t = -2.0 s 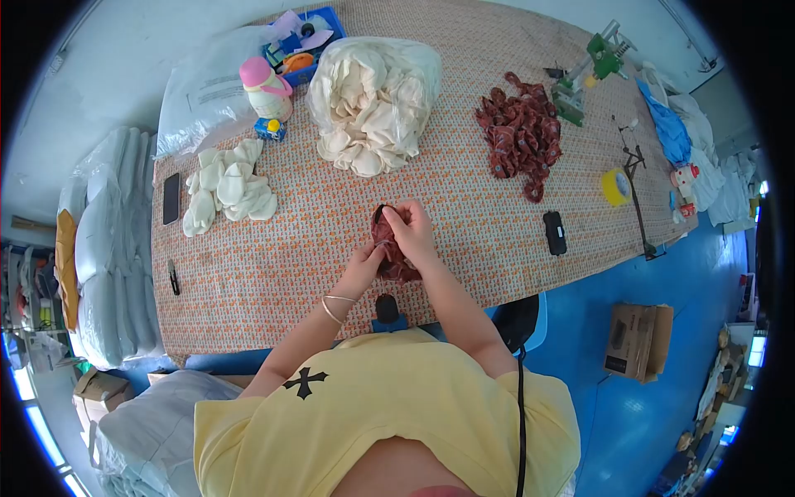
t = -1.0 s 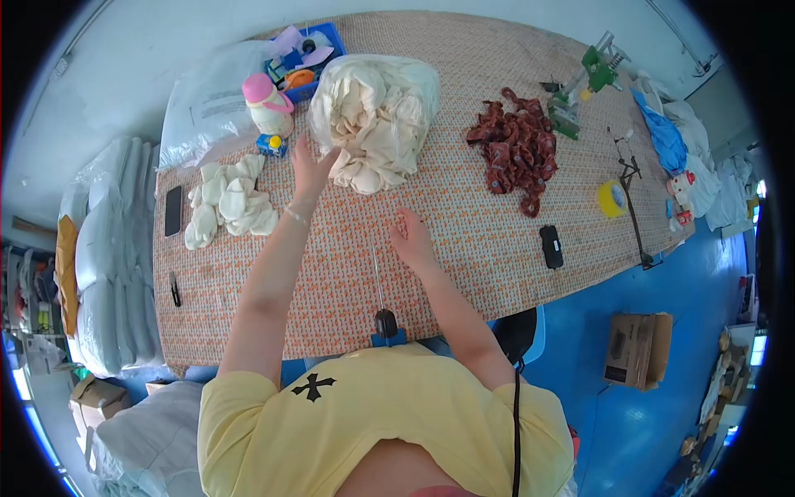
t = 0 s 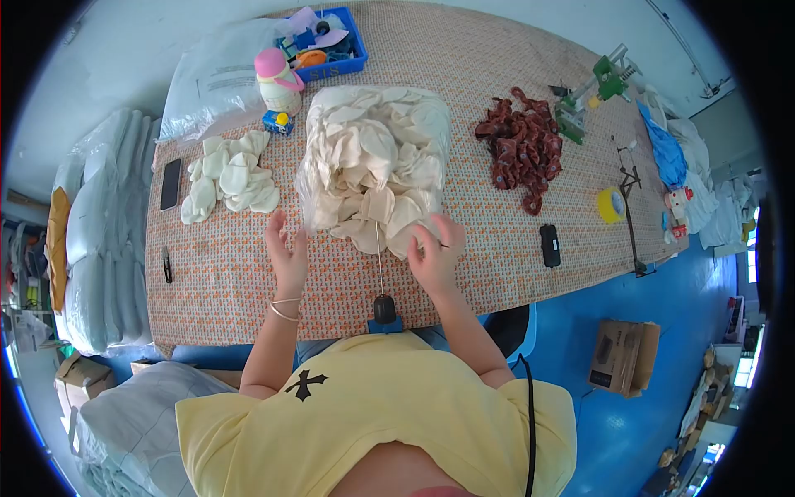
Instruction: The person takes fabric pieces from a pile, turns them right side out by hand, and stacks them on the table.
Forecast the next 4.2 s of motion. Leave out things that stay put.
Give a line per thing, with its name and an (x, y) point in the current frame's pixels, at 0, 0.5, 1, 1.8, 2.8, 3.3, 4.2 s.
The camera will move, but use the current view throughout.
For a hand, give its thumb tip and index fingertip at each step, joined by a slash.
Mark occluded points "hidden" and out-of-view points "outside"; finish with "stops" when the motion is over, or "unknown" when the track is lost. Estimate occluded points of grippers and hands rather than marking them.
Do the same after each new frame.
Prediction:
cream fabric piece: (407, 231) (389, 210) (390, 194) (383, 267) (392, 245) (378, 247) (284, 218)
left hand: (297, 230)/(283, 215) (363, 240)/(363, 217) (378, 215)/(377, 200) (367, 240)/(382, 259) (374, 247)/(377, 241) (364, 248)/(360, 239) (382, 246)/(384, 225)
right hand: (417, 236)/(418, 224) (395, 230)/(393, 218) (387, 222)/(389, 208) (398, 270)/(392, 258) (400, 253)/(402, 219) (385, 258)/(391, 233) (406, 233)/(411, 225)

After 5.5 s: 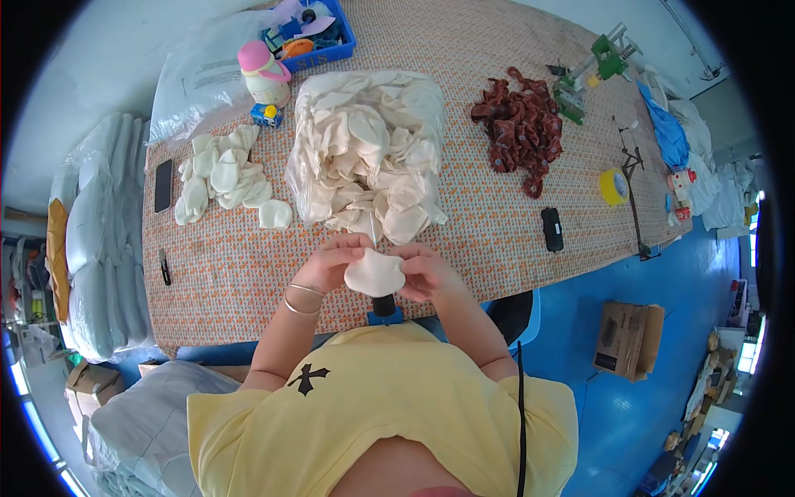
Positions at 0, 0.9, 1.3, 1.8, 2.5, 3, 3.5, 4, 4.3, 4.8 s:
cream fabric piece: (374, 273) (368, 239) (245, 198) (245, 206) stops
cream fabric piece: hidden hidden (400, 210) (397, 211) (387, 219) (379, 226) (383, 226) (376, 262) (372, 280) (380, 243)
left hand: (357, 258)/(371, 251) (348, 231)/(356, 233) (250, 223)/(235, 216) (383, 230)/(380, 206) (380, 234)/(378, 216) (371, 241)/(371, 226) (369, 229)/(368, 219) (364, 252)/(373, 261) (366, 251)/(374, 260) (366, 239)/(371, 240)
right hand: (411, 281)/(394, 275) (383, 240)/(381, 213) (402, 212)/(401, 197) (410, 204)/(409, 202) (390, 225)/(400, 219) (385, 239)/(385, 228) (386, 246)/(390, 239) (392, 249)/(389, 234) (400, 270)/(389, 279) (393, 241)/(386, 216)

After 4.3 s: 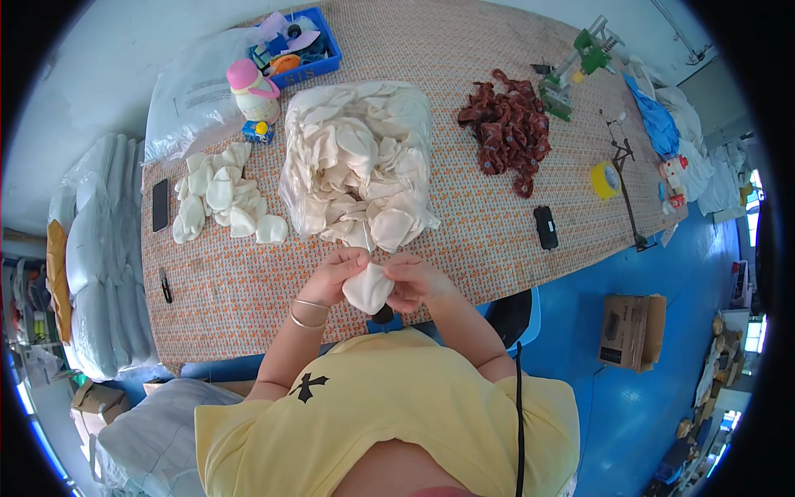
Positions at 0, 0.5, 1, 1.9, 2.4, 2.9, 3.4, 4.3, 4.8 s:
cream fabric piece: (368, 288) (373, 252) (369, 237) (245, 217) (245, 217) (245, 217) (245, 217) (245, 217) hidden
cream fabric piece: hidden hidden hidden (391, 217) (386, 237) (377, 236) (382, 299) (364, 237) (230, 202)
left hand: (360, 260)/(369, 268) (360, 248)/(365, 249) (353, 240)/(353, 233) (317, 242)/(287, 217) (370, 254)/(370, 240) (372, 237)/(370, 227) (356, 274)/(372, 276) (356, 240)/(358, 234) (236, 218)/(224, 209)
right hand: (394, 277)/(384, 286) (386, 249)/(378, 225) (385, 238)/(387, 213) (401, 224)/(400, 210) (386, 245)/(386, 227) (389, 249)/(385, 232) (402, 292)/(383, 281) (378, 245)/(379, 213) (401, 221)/(399, 202)

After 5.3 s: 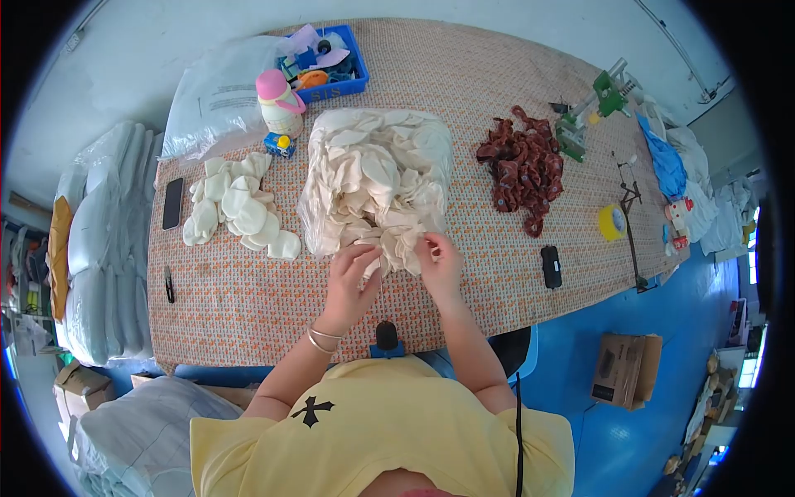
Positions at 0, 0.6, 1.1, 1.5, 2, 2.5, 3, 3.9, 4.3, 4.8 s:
cream fabric piece: (400, 248) (399, 250) (389, 255) (404, 264) (385, 274) (382, 272) (370, 274) (239, 196) stops
left hand: (377, 273)/(380, 250) (385, 265)/(386, 254) (389, 260)/(389, 252) (384, 272)/(390, 274) (369, 246)/(383, 253) (377, 257)/(387, 255) (366, 261)/(362, 262) (337, 268)/(322, 242) (395, 264)/(399, 241) (374, 267)/(377, 250)
right hand: (420, 245)/(423, 238) (397, 261)/(404, 241) (404, 262)/(397, 240) (412, 255)/(411, 237) (399, 258)/(385, 261) (397, 265)/(385, 250) (386, 262)/(387, 238) (399, 252)/(400, 242) (425, 247)/(424, 235) (398, 266)/(402, 241)

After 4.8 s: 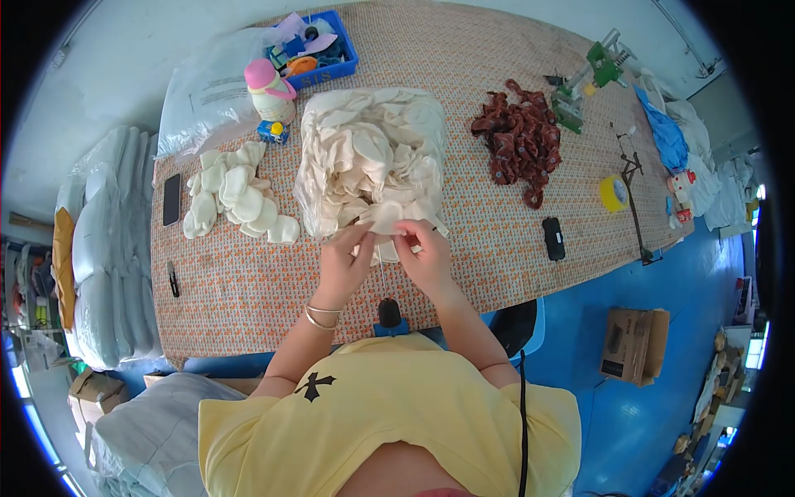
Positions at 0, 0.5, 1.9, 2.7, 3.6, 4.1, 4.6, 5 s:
cream fabric piece: (386, 220) (391, 229) (377, 239) (249, 204) stops
cream fabric piece: hidden hidden hidden (391, 241) (381, 237) (383, 234) (385, 270) (396, 253)
left hand: (371, 244)/(373, 226) (379, 244)/(379, 233) (363, 240)/(366, 235) (282, 232)/(252, 217) (375, 246)/(377, 231) (368, 238)/(367, 216) (363, 256)/(376, 258) (379, 231)/(394, 228)
right hand: (396, 241)/(397, 216) (402, 245)/(407, 219) (394, 239)/(407, 208) (397, 250)/(396, 235) (386, 251)/(386, 226) (401, 255)/(395, 244) (408, 275)/(392, 262) (406, 240)/(391, 222)

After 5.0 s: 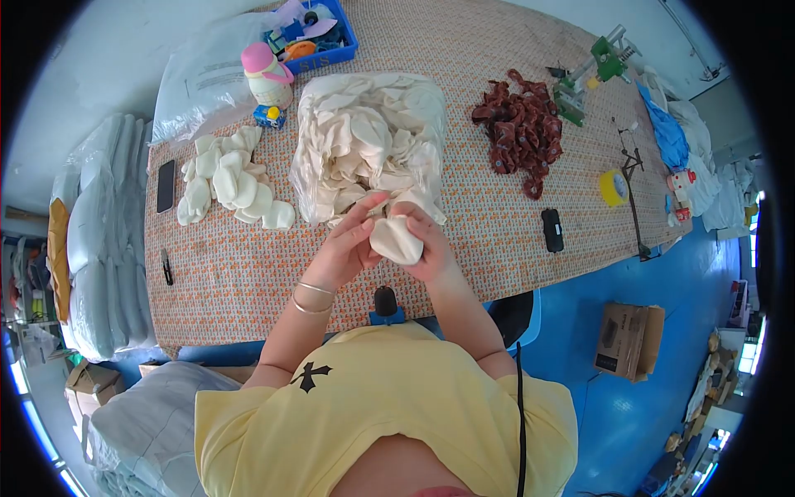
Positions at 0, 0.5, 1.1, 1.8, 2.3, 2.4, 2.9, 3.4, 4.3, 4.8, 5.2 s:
cream fabric piece: (395, 240) (387, 219) (359, 225) (256, 188) (256, 188) (256, 188) (256, 188) (256, 188) (256, 188) (256, 188) hidden
cream fabric piece: hidden hidden hidden (395, 215) (401, 226) (397, 218) (398, 237) (384, 267) (374, 226) (328, 219) (244, 195)
left hand: (376, 217)/(393, 214) (370, 223)/(375, 220) (341, 220)/(346, 224) (353, 230)/(350, 203) (380, 242)/(385, 226) (374, 239)/(376, 221) (387, 238)/(388, 234) (370, 246)/(383, 242) (355, 220)/(360, 219) (325, 224)/(321, 214) (264, 217)/(234, 202)
right hand: (404, 227)/(390, 208) (398, 226)/(400, 192) (383, 231)/(390, 200) (402, 226)/(402, 215) (402, 235)/(405, 216) (406, 236)/(410, 215) (402, 233)/(407, 214) (414, 262)/(402, 260) (385, 229)/(394, 200) (386, 226)/(389, 207) (386, 226)/(389, 219)

